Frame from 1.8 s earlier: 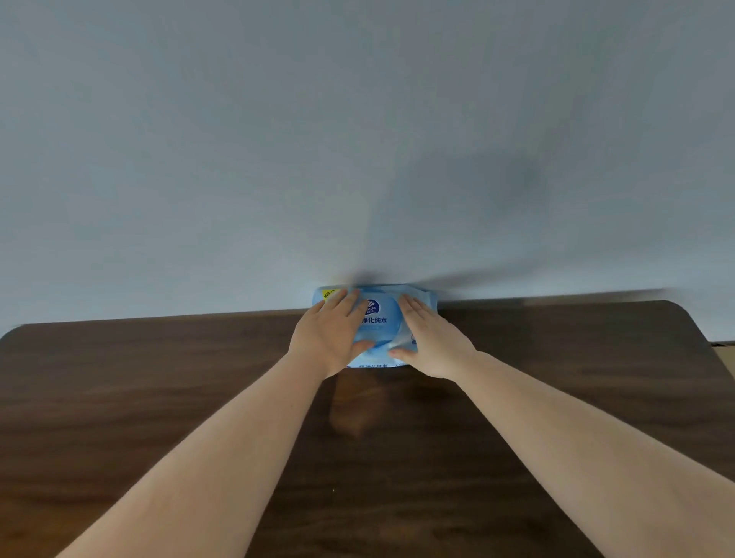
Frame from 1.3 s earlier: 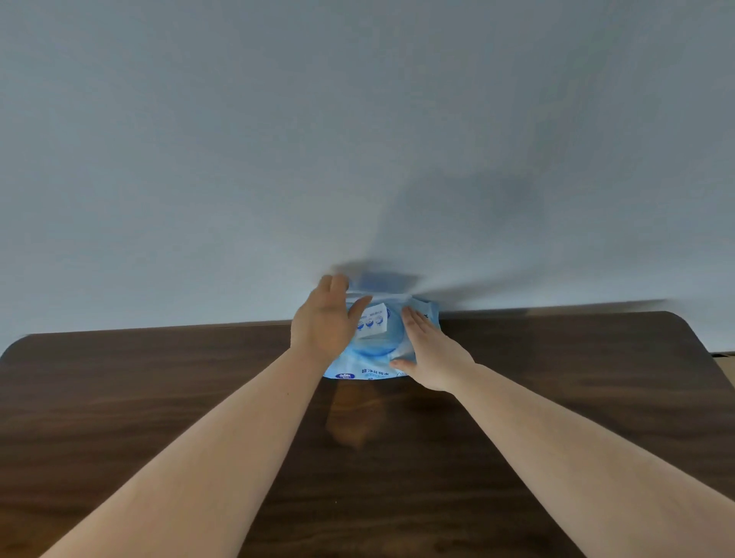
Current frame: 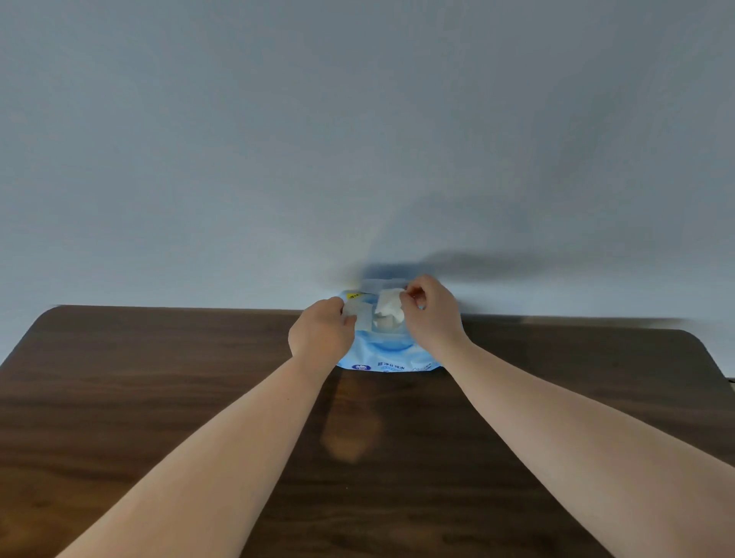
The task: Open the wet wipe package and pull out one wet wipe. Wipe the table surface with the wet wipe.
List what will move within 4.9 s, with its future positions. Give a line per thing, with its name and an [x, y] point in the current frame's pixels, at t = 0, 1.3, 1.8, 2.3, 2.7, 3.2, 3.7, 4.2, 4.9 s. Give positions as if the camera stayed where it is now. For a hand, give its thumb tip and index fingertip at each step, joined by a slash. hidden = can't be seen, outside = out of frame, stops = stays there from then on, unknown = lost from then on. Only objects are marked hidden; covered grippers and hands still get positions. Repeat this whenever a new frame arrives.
white wet wipe: [390, 306] [316, 310] [245, 331] [216, 416] [152, 408] [16, 415] [205, 395] [487, 420] [722, 472]
left hand: [348, 309]/[341, 315] [298, 299]/[315, 312] [189, 328]/[202, 322] [118, 454]/[98, 425] [50, 518]/[1, 486] [53, 516]/[6, 480] [89, 504]/[56, 463] [391, 463]/[371, 403] [543, 492]/[510, 416]
right hand: [406, 295]/[406, 301] [307, 305]/[333, 274] [274, 310]/[268, 306] [196, 440]/[197, 416] [119, 433]/[128, 395] outside [173, 416]/[183, 379] [459, 421]/[467, 387] [681, 458]/[699, 435]

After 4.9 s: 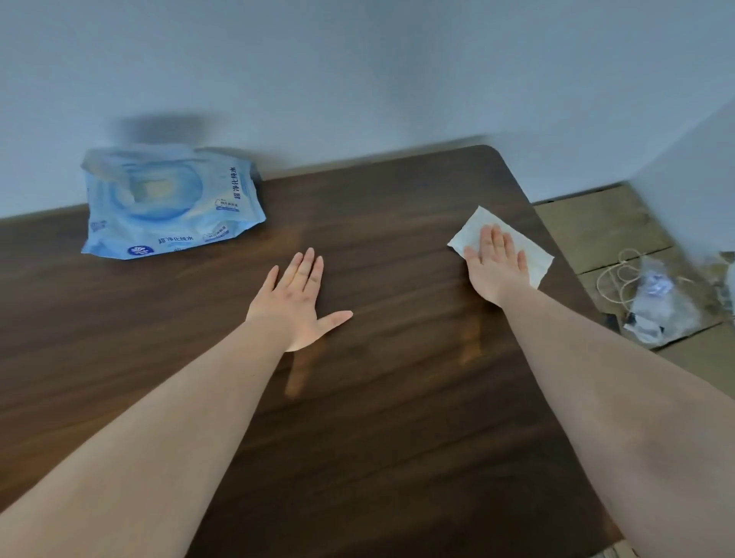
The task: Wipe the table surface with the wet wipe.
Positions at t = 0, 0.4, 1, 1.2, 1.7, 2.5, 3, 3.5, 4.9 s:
white wet wipe: [501, 249] [286, 271] outside outside outside [309, 268] [494, 249] [478, 298] outside
left hand: [350, 309]/[322, 254] [217, 326]/[178, 280] outside outside outside [162, 366]/[128, 319] [328, 324]/[299, 273] [278, 353]/[249, 303] outside
right hand: [471, 247]/[487, 227] [254, 286]/[259, 251] outside outside outside [277, 278]/[288, 247] [467, 247]/[480, 227] [447, 300]/[461, 272] outside

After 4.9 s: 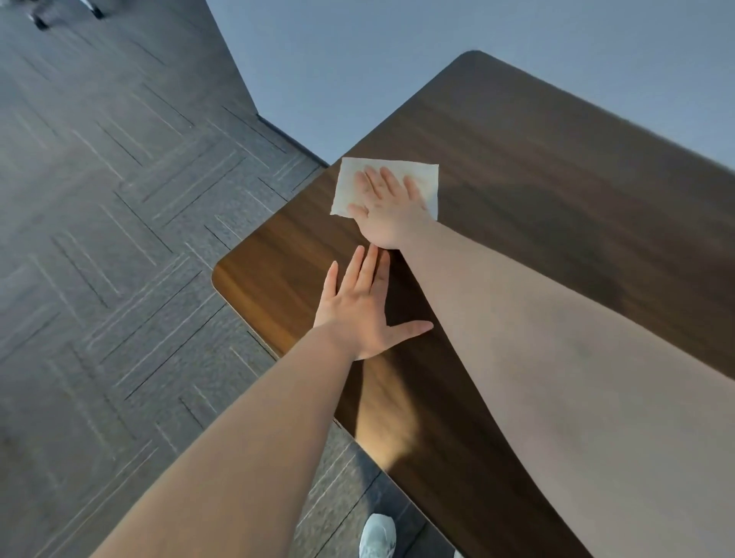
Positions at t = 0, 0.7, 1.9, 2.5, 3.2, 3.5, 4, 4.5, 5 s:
white wet wipe: [386, 191] [637, 324] outside outside [441, 221] [386, 202] [486, 292] outside outside
left hand: [427, 318]/[387, 249] [493, 349]/[459, 273] outside [567, 387]/[531, 302] [443, 340]/[402, 268] [433, 339]/[403, 269] [447, 349]/[403, 279] outside/[733, 452] outside
right hand: [355, 201]/[361, 168] [597, 322]/[610, 285] outside [696, 383]/[711, 343] [409, 232]/[417, 199] [355, 211]/[359, 178] [452, 302]/[459, 262] outside outside

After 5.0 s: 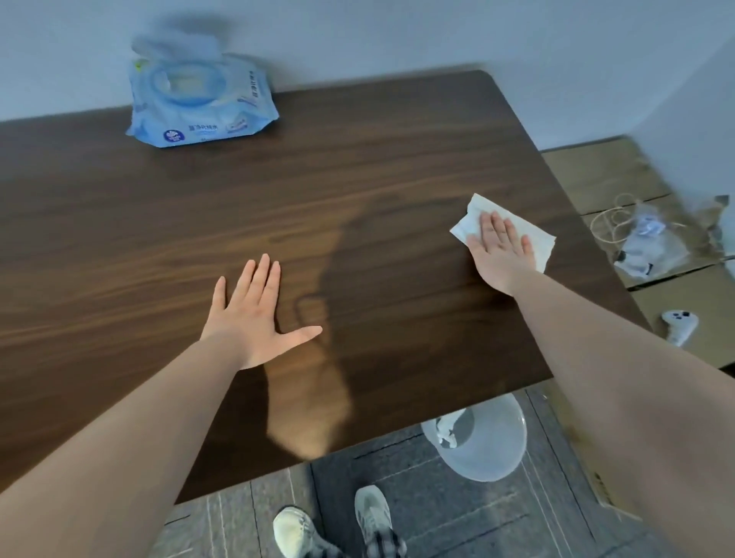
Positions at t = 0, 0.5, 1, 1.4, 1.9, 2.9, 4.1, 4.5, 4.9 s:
white wet wipe: [503, 236] [478, 250] [159, 318] outside outside [388, 261] [310, 336] outside outside
left hand: [319, 324]/[277, 260] [314, 323]/[268, 266] [22, 434]/outside outside outside [292, 343]/[259, 284] [102, 436]/[39, 379] outside outside
right hand: [475, 236]/[485, 216] [449, 251]/[461, 227] [123, 344]/[125, 303] outside outside [358, 268]/[366, 238] [273, 351]/[286, 308] outside outside

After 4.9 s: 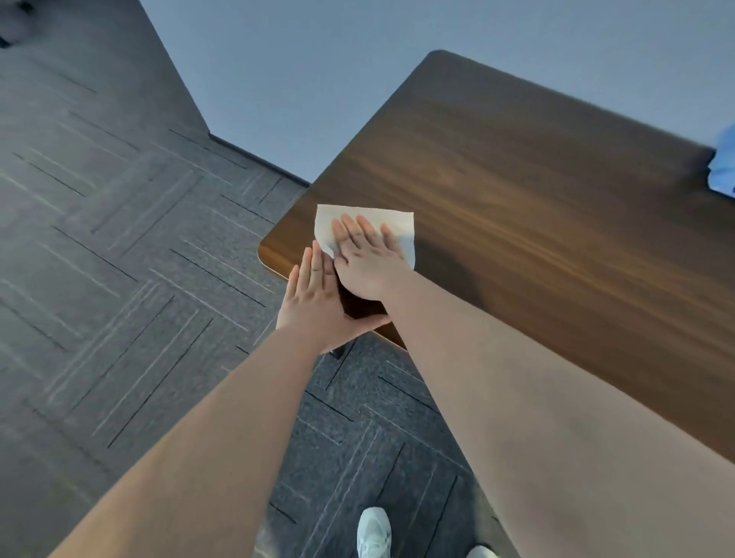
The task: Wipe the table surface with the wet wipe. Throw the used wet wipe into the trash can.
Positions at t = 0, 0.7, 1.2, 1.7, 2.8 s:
white wet wipe: [365, 237] [578, 351] outside outside outside
left hand: [390, 312]/[325, 244] [545, 373]/[500, 275] outside outside outside
right hand: [334, 249]/[334, 218] [542, 355]/[545, 315] outside outside outside

